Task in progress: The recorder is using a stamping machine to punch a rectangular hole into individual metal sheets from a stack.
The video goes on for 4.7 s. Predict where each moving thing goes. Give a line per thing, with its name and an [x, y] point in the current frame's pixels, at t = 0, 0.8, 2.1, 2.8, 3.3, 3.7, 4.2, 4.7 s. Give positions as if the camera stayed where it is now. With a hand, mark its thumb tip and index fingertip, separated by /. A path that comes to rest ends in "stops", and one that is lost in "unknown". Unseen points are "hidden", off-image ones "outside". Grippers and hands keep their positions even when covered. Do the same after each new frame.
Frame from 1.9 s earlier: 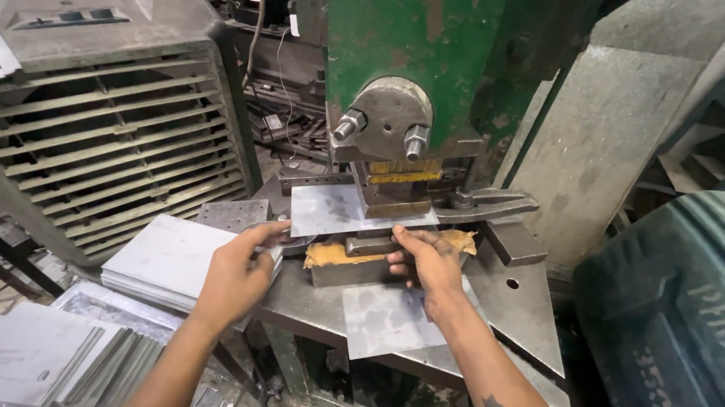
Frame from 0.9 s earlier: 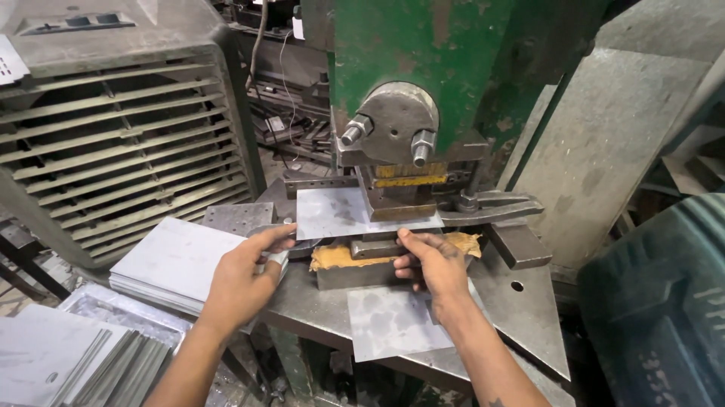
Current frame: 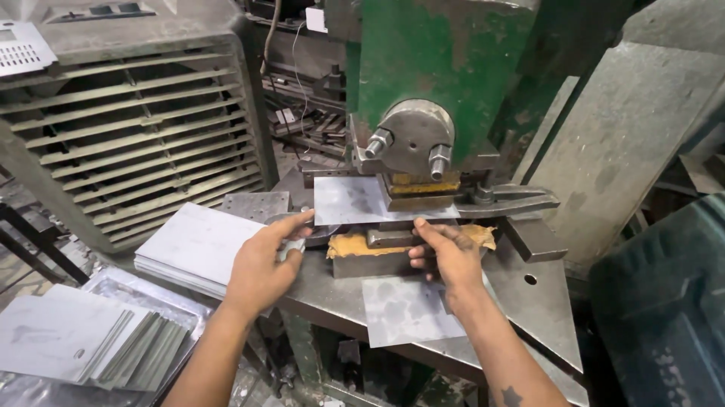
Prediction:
grey metal sheet: [379, 200] [416, 291] [422, 301] [413, 311] stops
grey metal sheet: [211, 243] [211, 243] [211, 236] [378, 202] stops
left hand: [296, 251]/[308, 210] [283, 228]/[286, 214] [112, 252]/[127, 257] [321, 225]/[317, 222] [312, 244]/[306, 213] [294, 250]/[308, 210] [295, 254]/[309, 210] [299, 255]/[312, 207]
right hand: [419, 221]/[419, 237] [462, 314]/[456, 324] [436, 322]/[427, 340] [424, 223]/[419, 222] [420, 219]/[420, 233] stops

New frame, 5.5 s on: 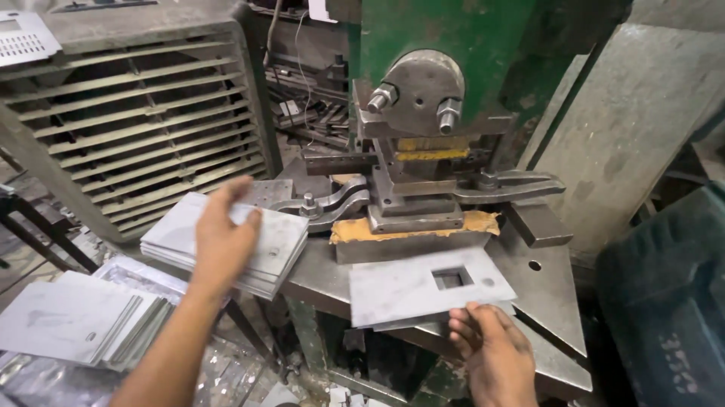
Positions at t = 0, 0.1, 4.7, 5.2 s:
grey metal sheet: [227, 233] [228, 235] [230, 250] [230, 250]
left hand: [259, 212]/[246, 179] [226, 214]/[175, 196] unknown
right hand: [477, 305]/[469, 308] [480, 309]/[473, 309] [443, 327]/[408, 368] [443, 329]/[413, 364]

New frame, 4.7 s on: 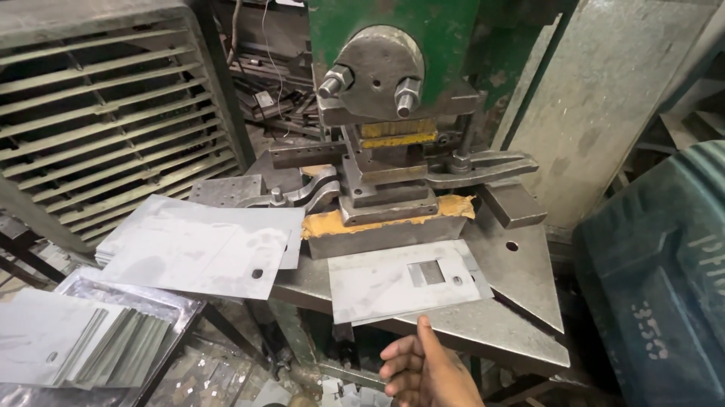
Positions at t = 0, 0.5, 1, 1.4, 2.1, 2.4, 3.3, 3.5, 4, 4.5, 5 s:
grey metal sheet: [190, 256] [190, 256] [166, 263] [335, 223] [346, 179] [354, 179] [354, 178] [353, 177] [353, 177] [355, 175] [401, 237]
right hand: [423, 315]/[391, 358] [425, 317]/[397, 354] [410, 321]/[389, 351] [389, 270]/[380, 262] [396, 195]/[399, 211] [405, 195]/[403, 211] [404, 196]/[402, 213] [404, 196]/[401, 212] [404, 195]/[402, 211] [406, 192]/[400, 204] [459, 267]/[451, 270]

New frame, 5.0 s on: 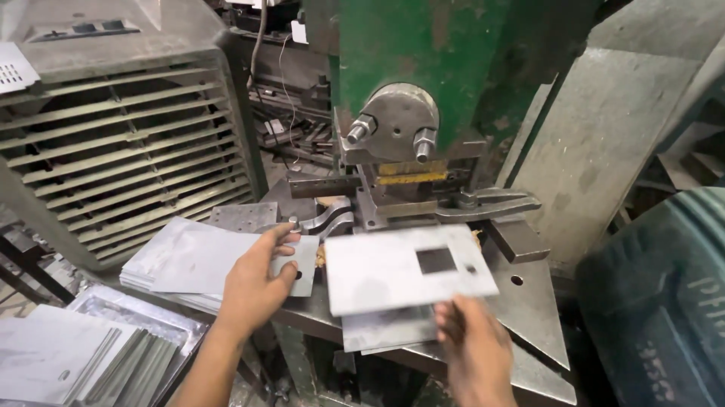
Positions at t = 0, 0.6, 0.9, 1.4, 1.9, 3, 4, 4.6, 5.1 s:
grey metal sheet: [408, 269] [407, 320] [399, 324] stops
grey metal sheet: [221, 261] [228, 260] [312, 314] [387, 296] [384, 289] [361, 213] [365, 214] stops
left hand: [294, 266]/[289, 225] [296, 289]/[295, 235] [408, 361]/[364, 263] [346, 343]/[316, 297] [298, 312]/[311, 316] [303, 241]/[283, 233] [308, 243]/[274, 238] stops
right hand: [463, 299]/[455, 301] [435, 334]/[425, 343] [359, 346]/[367, 311] [404, 300]/[400, 309] [403, 318]/[413, 313] [410, 229]/[412, 240] stops

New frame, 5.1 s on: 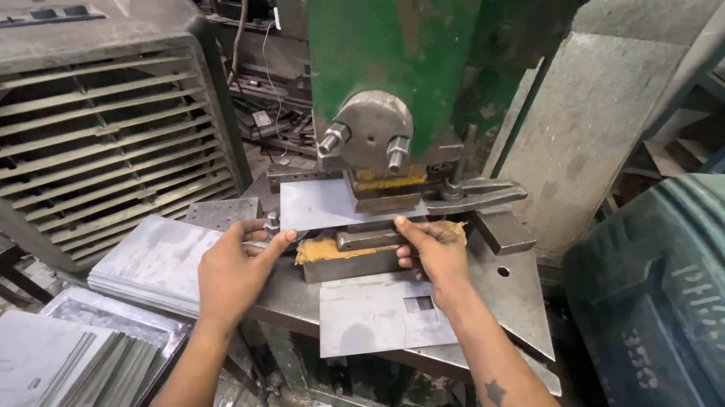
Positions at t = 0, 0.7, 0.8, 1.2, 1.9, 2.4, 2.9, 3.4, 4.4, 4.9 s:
grey metal sheet: [349, 205] [346, 201] [346, 200] [350, 202] [397, 300] [391, 308] stops
grey metal sheet: [163, 257] [163, 257] [163, 257] [163, 257] [163, 257] [196, 275] [308, 284] [337, 208] [348, 202] [347, 202]
left hand: [292, 235]/[261, 228] [292, 238]/[269, 217] [288, 236]/[273, 219] [276, 226]/[283, 248] [260, 223]/[267, 240] [241, 257]/[200, 227] [237, 286]/[203, 273] [269, 241]/[280, 242] [286, 237]/[272, 228] [287, 233]/[275, 236]
right hand: [399, 221]/[402, 234] [399, 218]/[401, 234] [400, 219]/[402, 234] [389, 220]/[385, 228] [422, 309]/[422, 335] [334, 351]/[329, 356] [390, 299]/[381, 295] [402, 218]/[400, 224] [407, 219]/[404, 229] [408, 219]/[403, 231]

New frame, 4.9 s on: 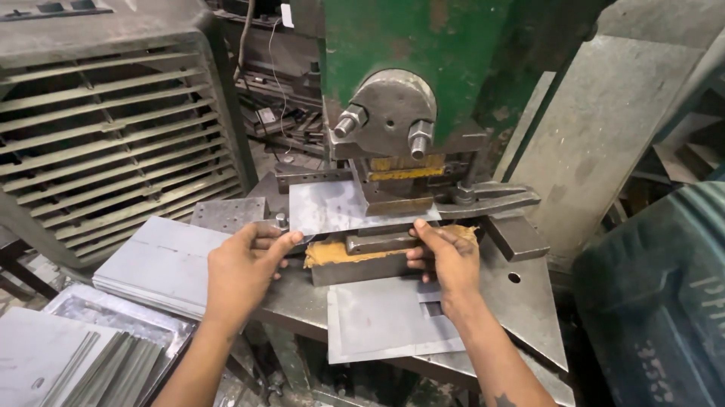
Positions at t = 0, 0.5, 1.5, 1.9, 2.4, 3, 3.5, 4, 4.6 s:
grey metal sheet: [359, 207] [360, 205] [367, 214] [411, 309] [406, 305] stops
grey metal sheet: [170, 258] [170, 258] [170, 258] [170, 258] [189, 255] [193, 263] [228, 273] [203, 274] [180, 269]
left hand: [297, 237]/[283, 239] [298, 235]/[287, 238] [275, 224]/[287, 246] [279, 231]/[284, 239] [238, 228]/[201, 200] [205, 225]/[176, 215] [261, 268]/[224, 244] [122, 286]/[128, 304] [89, 314]/[105, 324]
right hand: [420, 224]/[414, 237] [419, 223]/[414, 236] [403, 221]/[398, 223] [445, 328]/[443, 333] [387, 339]/[380, 355] [293, 330]/[282, 326] [288, 300]/[277, 299] [279, 283]/[269, 288] [310, 317]/[298, 343]

